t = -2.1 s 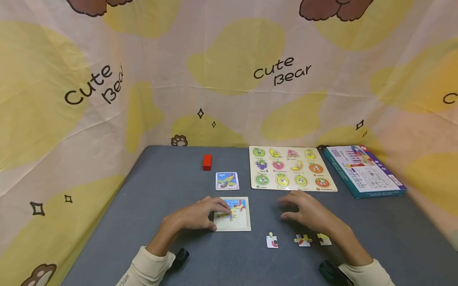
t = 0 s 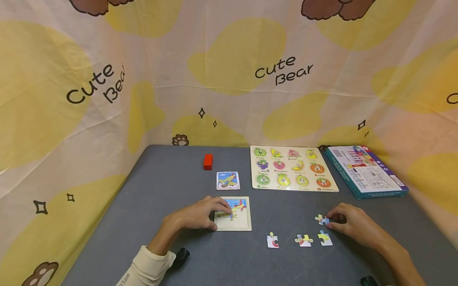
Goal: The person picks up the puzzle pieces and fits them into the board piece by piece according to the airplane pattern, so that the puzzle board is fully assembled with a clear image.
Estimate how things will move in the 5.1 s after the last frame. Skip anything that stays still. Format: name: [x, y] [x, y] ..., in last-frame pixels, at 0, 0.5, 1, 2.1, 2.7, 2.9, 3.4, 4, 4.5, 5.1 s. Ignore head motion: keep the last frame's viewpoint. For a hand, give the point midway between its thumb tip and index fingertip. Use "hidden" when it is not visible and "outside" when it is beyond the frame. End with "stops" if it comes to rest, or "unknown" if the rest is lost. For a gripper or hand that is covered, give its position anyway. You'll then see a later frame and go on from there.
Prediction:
blue and yellow jigsaw piece: [323, 220] [322, 220] [316, 215] [259, 208] [243, 209] stops
right hand: [324, 224] [323, 224] [318, 220] [261, 212] [244, 213] [242, 213] [242, 215] [237, 214] [238, 213] [242, 211]

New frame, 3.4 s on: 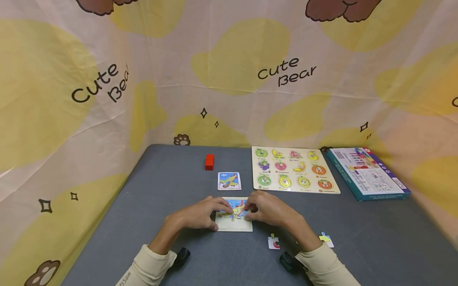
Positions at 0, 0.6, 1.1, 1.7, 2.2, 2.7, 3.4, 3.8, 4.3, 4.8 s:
right hand: [243, 215] [239, 214] [240, 213] [243, 211] [244, 211] [256, 218] [271, 241] stops

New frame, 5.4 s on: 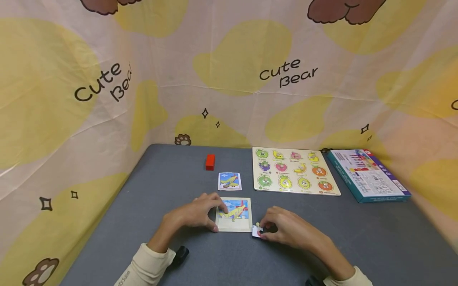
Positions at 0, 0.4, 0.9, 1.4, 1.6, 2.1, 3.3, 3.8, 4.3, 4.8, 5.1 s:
white jigsaw corner piece with red patch: [258, 231] [246, 226] [230, 223] [224, 222] stops
right hand: [258, 235] [246, 229] [231, 224] [224, 223] [224, 223] [223, 223] [227, 220] [244, 221] [268, 225] [289, 234] [299, 241]

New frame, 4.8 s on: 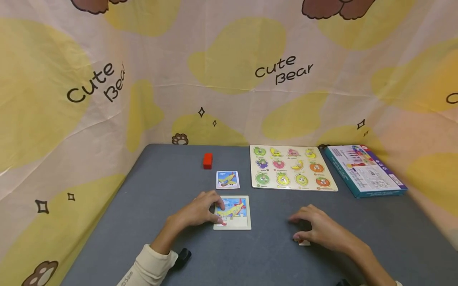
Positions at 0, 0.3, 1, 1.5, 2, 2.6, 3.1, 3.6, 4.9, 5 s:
yellow and pink three-tab jigsaw piece: [303, 240] [303, 240] [303, 239] [303, 239] [293, 233] [272, 225] [252, 220] [236, 218] [232, 221] [232, 221]
right hand: [287, 232] [297, 238] [303, 244] [303, 245] [293, 236] [273, 228] [254, 222] [237, 220] [230, 222] [229, 223]

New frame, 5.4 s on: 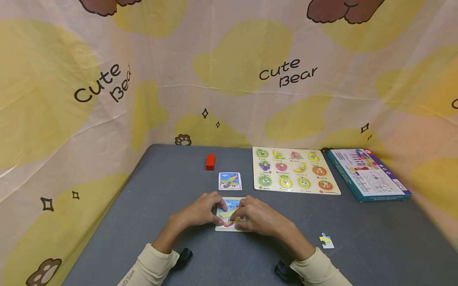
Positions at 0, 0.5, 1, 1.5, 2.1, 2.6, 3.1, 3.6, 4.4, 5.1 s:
yellow and white jigsaw corner piece with blue tab: [326, 241] [326, 241] [326, 241] [326, 241] [326, 241] [326, 241] [327, 241] [327, 241] [324, 238] [299, 229]
right hand: [231, 225] [231, 223] [237, 222] [261, 223] [290, 231] [309, 236] [325, 244] [328, 246] [325, 244] [298, 233]

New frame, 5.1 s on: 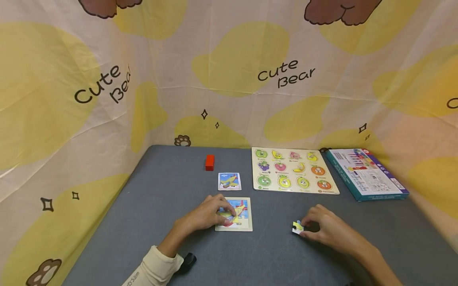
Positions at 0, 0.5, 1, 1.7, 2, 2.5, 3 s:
yellow and white jigsaw corner piece with blue tab: [298, 228] [274, 222] [254, 220] [244, 222] stops
right hand: [297, 232] [274, 227] [255, 224] [245, 224] [242, 224] stops

